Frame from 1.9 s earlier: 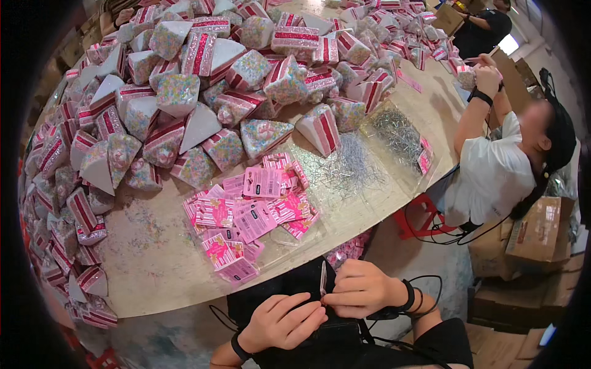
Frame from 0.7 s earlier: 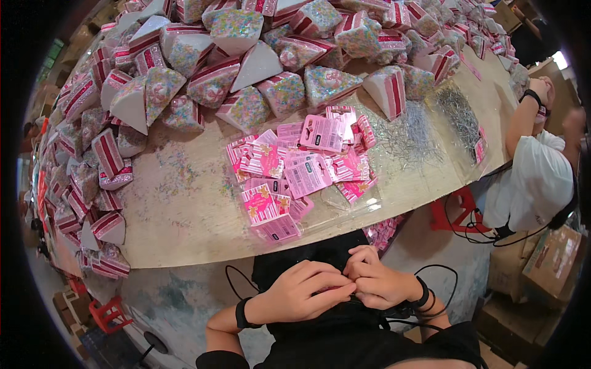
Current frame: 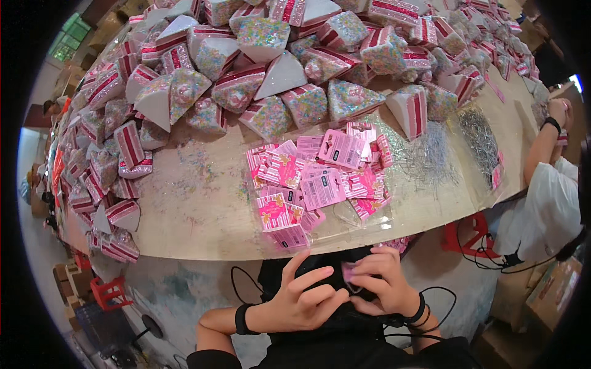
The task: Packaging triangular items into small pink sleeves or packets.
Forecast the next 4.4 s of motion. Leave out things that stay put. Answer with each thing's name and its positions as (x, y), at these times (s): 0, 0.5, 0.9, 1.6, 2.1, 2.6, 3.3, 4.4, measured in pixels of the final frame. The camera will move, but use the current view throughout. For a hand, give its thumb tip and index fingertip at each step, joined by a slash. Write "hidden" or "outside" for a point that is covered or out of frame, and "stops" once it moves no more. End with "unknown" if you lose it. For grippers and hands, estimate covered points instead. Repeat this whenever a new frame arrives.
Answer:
glittery cake slice ornament: (267, 117) (267, 117) (267, 117) (244, 134) (277, 262) (313, 268) (313, 265) (329, 289)
pink card tag: (351, 275) (371, 289) hidden hidden (336, 277) (338, 291) (341, 282) (349, 293)
left hand: (338, 297)/(343, 295) (346, 290)/(345, 279) (315, 221)/(311, 216) (252, 159)/(243, 135) (314, 284)/(254, 284) (331, 298)/(310, 294) (320, 289)/(315, 297) (324, 311)/(331, 286)
right hand: (350, 295)/(351, 283) (350, 289)/(351, 282) (349, 276)/(352, 269) (333, 257)/(336, 259) (340, 276)/(338, 278) (338, 295)/(334, 296) (338, 293)/(337, 293) (344, 289)/(346, 287)

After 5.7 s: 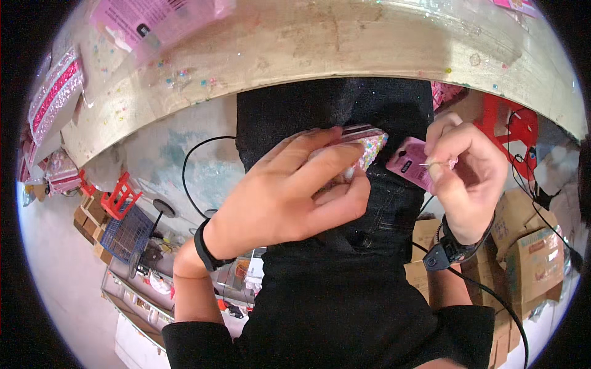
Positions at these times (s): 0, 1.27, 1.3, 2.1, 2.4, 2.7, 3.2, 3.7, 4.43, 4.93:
glittery cake slice ornament: (358, 150) (341, 159) (341, 160) (345, 155) (341, 143) (328, 170) (353, 171) (393, 165) (403, 158) (412, 152)
pink card tag: (413, 163) hidden hidden (388, 160) (387, 140) hidden hidden hidden hidden hidden
left hand: (338, 188)/(357, 181) (326, 177)/(318, 160) (326, 178)/(317, 161) (333, 176)/(326, 172) (331, 167)/(327, 130) (335, 183)/(339, 134) (349, 176)/(382, 135) (370, 151)/(390, 118) (376, 146)/(401, 91) (396, 175)/(419, 113)
right hand: (429, 166)/(435, 166) (364, 170)/(370, 165) (363, 170)/(370, 166) (354, 166)/(364, 164) (355, 183)/(351, 161) (349, 189)/(345, 175) (378, 172)/(376, 159) (383, 154)/(394, 159) (406, 136)/(405, 118) (425, 151)/(427, 144)

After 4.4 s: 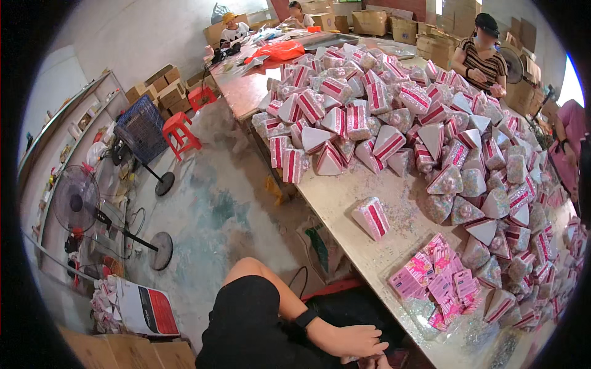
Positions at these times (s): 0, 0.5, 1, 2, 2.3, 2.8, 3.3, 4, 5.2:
glittery cake slice ornament: (371, 218) (371, 218) (371, 218) (382, 347) (390, 341) (413, 302) (409, 312) stops
thin silver string loop: hidden hidden hidden hidden hidden hidden (476, 338) (480, 351) (470, 338)
left hand: (344, 359)/(383, 345) outside/(386, 353) (380, 299)/(394, 275) (357, 363)/outside (371, 342)/(392, 345) (401, 314)/(422, 294) (397, 318)/(422, 296) (393, 326)/(406, 304) (395, 326)/(405, 306)

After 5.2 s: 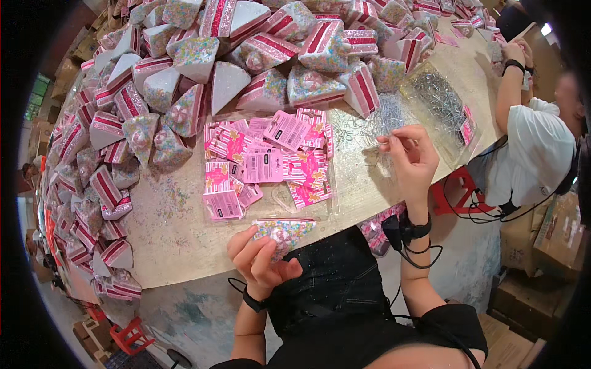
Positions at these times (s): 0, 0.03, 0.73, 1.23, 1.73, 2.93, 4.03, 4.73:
glittery cake slice ornament: (283, 234) (283, 235) (285, 234) (286, 233) (289, 233) (293, 232) (293, 231) (297, 228)
right hand: (391, 139)/(392, 133) (392, 139)/(393, 134) (392, 139)/(398, 136) (386, 139)/(387, 132) (393, 135)/(394, 125) (360, 220)/(360, 184) (396, 194)/(392, 190) (400, 152)/(397, 137)

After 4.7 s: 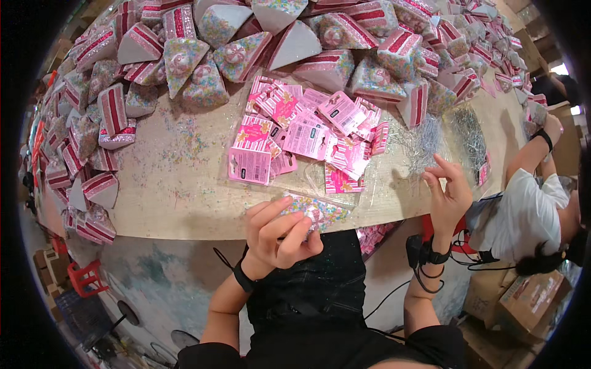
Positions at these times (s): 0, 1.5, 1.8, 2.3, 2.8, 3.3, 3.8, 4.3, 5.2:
pink card tag: (380, 138) (380, 127) (384, 129) (385, 127) (404, 141) (433, 130) (345, 281) hidden hidden
left hand: (313, 226)/(307, 221) (326, 231)/(325, 227) (326, 230)/(324, 226) (326, 230)/(323, 226) (325, 228)/(324, 223) (323, 226)/(320, 221) (339, 297)/(347, 288) (323, 289)/(327, 280) (331, 287)/(325, 286)
right hand: (428, 172)/(432, 157) (380, 151)/(380, 145) (383, 153)/(382, 148) (381, 152)/(379, 145) (436, 134)/(446, 140) (475, 132)/(472, 124) (348, 287)/(346, 274) (333, 292)/(331, 286) (339, 283)/(338, 279)

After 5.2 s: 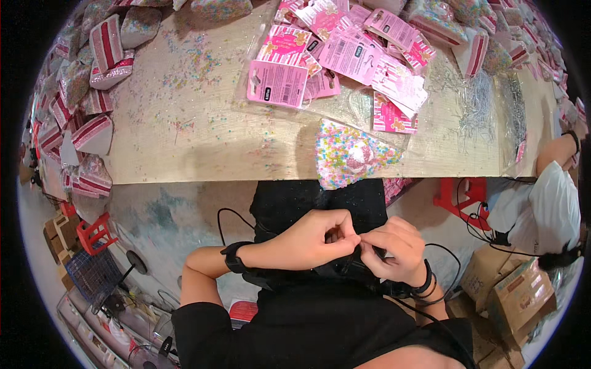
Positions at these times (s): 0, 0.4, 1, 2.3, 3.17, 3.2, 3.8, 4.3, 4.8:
glittery cake slice ornament: (352, 154) (352, 154) (361, 148) (370, 146) (354, 138) (351, 136) hidden hidden (306, 145)
left hand: (355, 245)/(348, 242) (350, 191)/(365, 173) (357, 172)/(367, 151) (357, 168)/(336, 158) (349, 170)/(327, 158) (345, 171)/(324, 160) (332, 159)/(324, 126) (334, 159)/(307, 125) (335, 169)/(309, 139)
right hand: (363, 241)/(365, 237) (394, 196)/(397, 193) (379, 163)/(387, 162) (375, 162)/(386, 158) (378, 169)/(387, 163) (376, 168)/(384, 164) (334, 177)/(335, 166) (315, 150)/(302, 126) (339, 148)/(350, 131)

